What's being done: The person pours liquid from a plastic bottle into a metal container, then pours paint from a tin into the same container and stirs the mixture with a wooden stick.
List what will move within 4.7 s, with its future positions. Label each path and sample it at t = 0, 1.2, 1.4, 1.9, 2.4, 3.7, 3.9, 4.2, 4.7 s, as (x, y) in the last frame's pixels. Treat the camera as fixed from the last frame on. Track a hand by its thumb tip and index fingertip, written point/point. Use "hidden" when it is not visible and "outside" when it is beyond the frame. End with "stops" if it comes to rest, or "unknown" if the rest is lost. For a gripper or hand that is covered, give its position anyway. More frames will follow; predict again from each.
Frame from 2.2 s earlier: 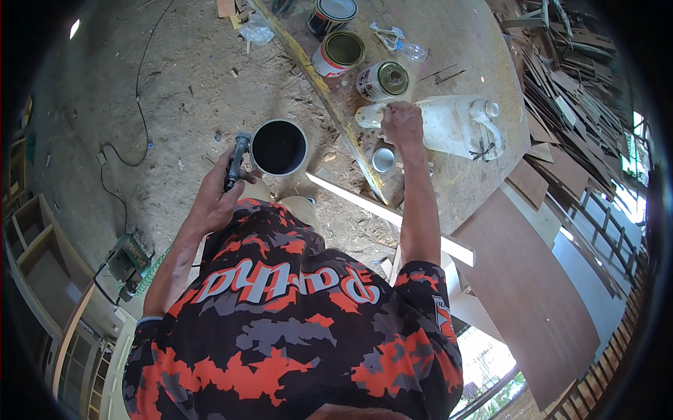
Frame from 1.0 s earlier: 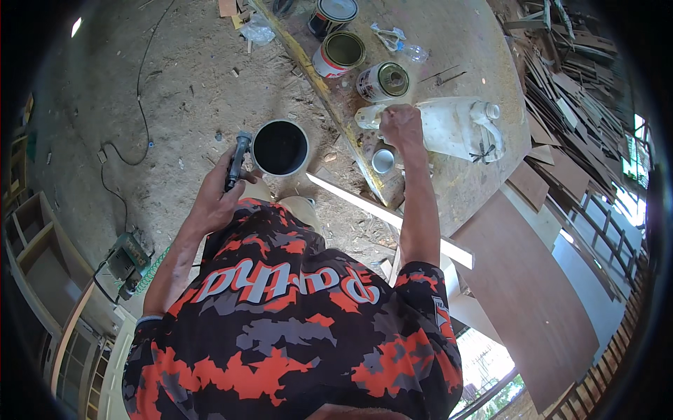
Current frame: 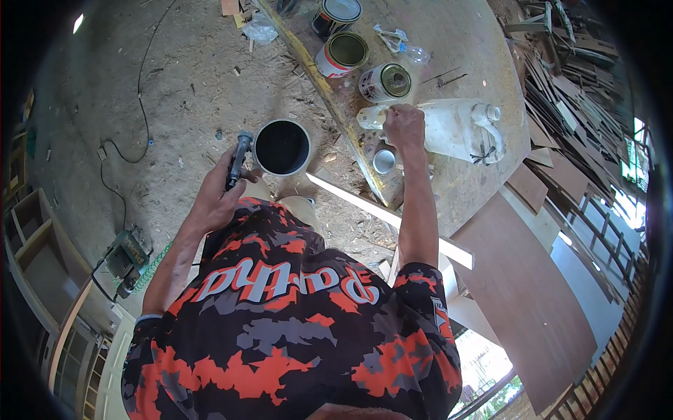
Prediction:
spray gun with metal cup: (272, 151) (272, 153) (274, 153) (278, 148) (251, 141) (260, 153) stops
left hand: (240, 182)/(241, 146) (240, 184)/(244, 149) (241, 184)/(245, 148) (247, 184)/(245, 149) (232, 185)/(226, 156) (227, 190)/(224, 154) stops
right hand: (388, 115)/(390, 115) (388, 113)/(391, 114) (387, 116)/(390, 118) (400, 117)/(400, 117) (403, 108)/(407, 111) (394, 116)/(396, 117) stops

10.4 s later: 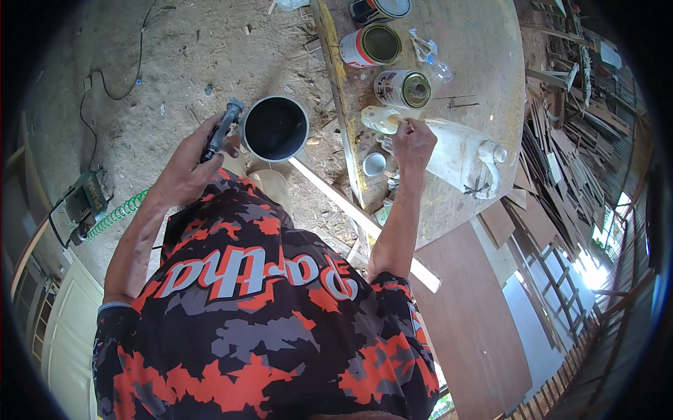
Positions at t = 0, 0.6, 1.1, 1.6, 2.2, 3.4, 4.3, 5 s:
spray gun with metal cup: (264, 131) (265, 131) (267, 130) (249, 115) (244, 104) (242, 103) (241, 105) (248, 105)
wooden stirring stick: (400, 122) (397, 124) (399, 127) (431, 151) (431, 162) (422, 152) (431, 95) (430, 92)
left hand: (216, 156)/(224, 116) (218, 156)/(226, 115) (220, 154)/(230, 114) (216, 145)/(231, 107) (214, 138)/(231, 109) (211, 137)/(228, 109) (212, 142)/(226, 118) (219, 138)/(235, 114)
right hand: (402, 123)/(402, 122) (399, 125)/(401, 125) (398, 128)/(401, 127) (418, 156)/(423, 152) (409, 162)/(414, 158) (408, 162)/(409, 156) (416, 107)/(418, 109) (355, 120)/(390, 123)

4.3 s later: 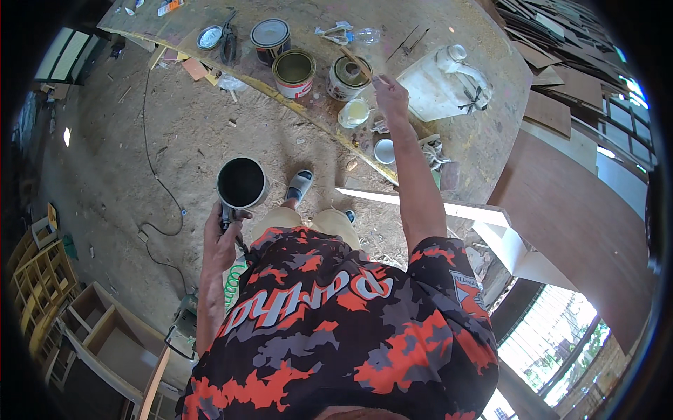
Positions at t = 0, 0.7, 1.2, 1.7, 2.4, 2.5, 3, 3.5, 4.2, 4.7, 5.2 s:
spray gun with metal cup: (239, 189) (245, 185) (266, 184) (281, 176) stops
small translucent plastic cup: (353, 113) (352, 114) (354, 117) (343, 141) (318, 160) (316, 160) (315, 158) (318, 157) (316, 159) (314, 159) (343, 152)
left hand: (237, 225)/(237, 203) (242, 219)/(242, 196) (251, 219)/(241, 187) (257, 213)/(251, 180) (259, 212)/(251, 177) (259, 212)/(252, 177) (257, 213)/(252, 177) stops
right hand: (375, 80)/(381, 79) (340, 130)/(367, 109) (337, 119)/(351, 109) (329, 148)/(339, 115) (321, 162)/(314, 128) (322, 162)/(312, 127) (325, 157)/(312, 125) (328, 154)/(314, 124) (332, 149)/(310, 125) (320, 159)/(308, 123) (315, 177)/(332, 135)

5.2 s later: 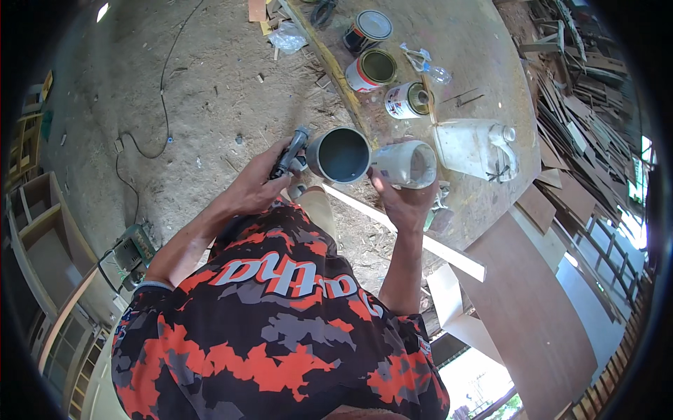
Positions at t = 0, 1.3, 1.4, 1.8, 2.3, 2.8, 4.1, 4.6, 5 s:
spray gun with metal cup: (330, 155) (212, 145) (205, 138) (183, 125) (171, 112) (174, 110) (175, 161) (184, 154) (157, 184)
small translucent plastic cup: (404, 165) (408, 139) (408, 139) hidden hidden hidden hidden hidden hidden
round metal tin lid: outside outside outside outside outside (379, 42) (369, 54) (358, 56) (358, 56)
left hand: (285, 179)/(299, 143) (208, 179)/(212, 161) (199, 171)/(202, 154) (174, 152)/(173, 125) (161, 133)/(161, 109) (167, 135)/(171, 114) (181, 188)/(177, 169) (181, 188)/(173, 167) (162, 217)/(158, 201)
right hand: (371, 173)/(400, 145) (374, 142)/(420, 139) (345, 113)/(382, 93) (305, 5)/outside (309, 7)/outside (366, 61)/(397, 53) (353, 65)/(376, 52) (351, 58)/(372, 47) (377, 69)/(409, 56)

